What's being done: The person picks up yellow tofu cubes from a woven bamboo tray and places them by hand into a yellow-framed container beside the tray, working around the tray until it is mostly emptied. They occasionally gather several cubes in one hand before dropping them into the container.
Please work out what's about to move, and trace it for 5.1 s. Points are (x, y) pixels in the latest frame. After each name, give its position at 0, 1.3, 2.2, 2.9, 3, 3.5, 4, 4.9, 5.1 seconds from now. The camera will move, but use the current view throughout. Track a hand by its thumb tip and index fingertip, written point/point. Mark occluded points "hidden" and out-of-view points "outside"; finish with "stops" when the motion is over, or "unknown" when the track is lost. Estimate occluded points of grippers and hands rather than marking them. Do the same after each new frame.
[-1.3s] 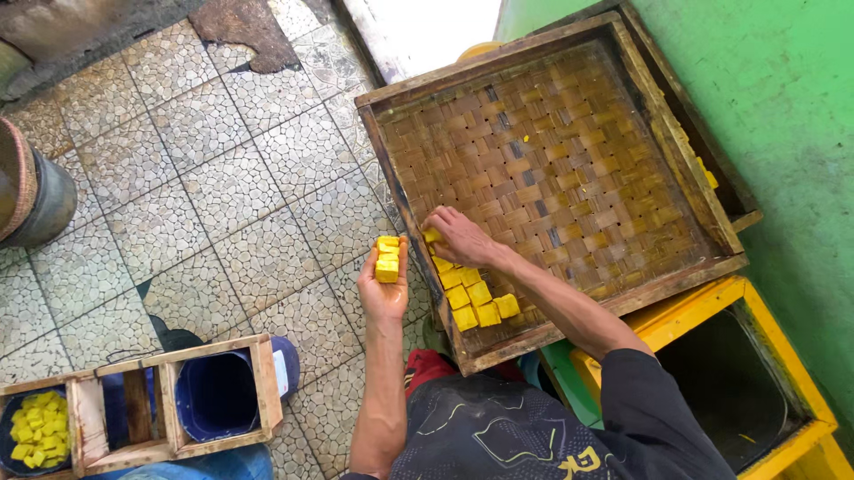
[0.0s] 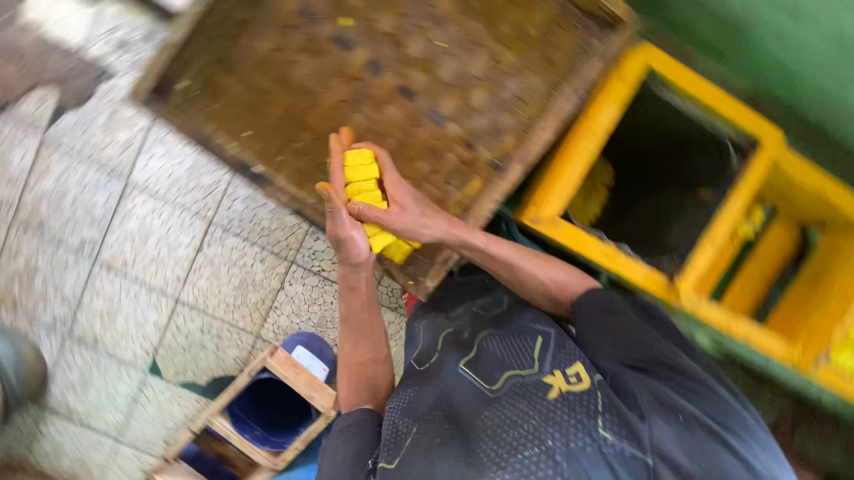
stack of yellow tofu cubes: hidden (326, 170) (324, 236) (409, 220) (457, 215) (582, 156) hidden hidden hidden
stack of yellow tofu cubes: (394, 247) (394, 247) (394, 247) (394, 247) (394, 247) (394, 247) (394, 247) (394, 247) (385, 204)
left hand: (316, 189)/(336, 137) (327, 198)/(309, 177) (334, 240)/(314, 231) (375, 218)/(390, 184) (415, 225)/(418, 186) (387, 245)/(368, 227) (381, 236)/(363, 220) (364, 213)/(338, 208) (365, 218)/(356, 210)
right hand: (353, 205)/(355, 146) (549, 138)/(565, 140) (350, 137)/(344, 128) (412, 247)/(411, 191) (452, 238)/(455, 192) (565, 159)/(568, 149) (572, 152)/(572, 150) (429, 204)/(433, 184) (415, 205)/(419, 182)

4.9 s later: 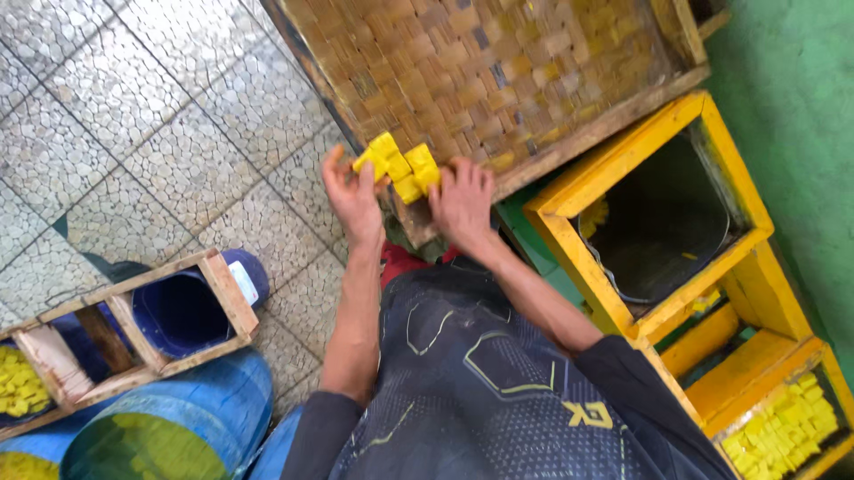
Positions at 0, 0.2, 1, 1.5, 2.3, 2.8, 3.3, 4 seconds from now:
stack of yellow tofu cubes: (398, 167) (394, 167) (351, 183) (351, 162) (360, 148) (429, 167) (605, 213) (584, 213)
left hand: (368, 166)/(342, 150) (364, 173)/(358, 161) (326, 181)/(338, 162) (323, 151)/(332, 131) (305, 142)/(347, 111) (389, 136)/(414, 100) (382, 184)/(361, 162) (355, 194)/(348, 171)
right hand: (433, 187)/(446, 169) (419, 183)/(432, 163) (397, 155)/(391, 134) (403, 175)/(398, 143) (408, 187)/(414, 167) (407, 172)/(425, 115) (596, 201)/(613, 197) (553, 228)/(571, 211)

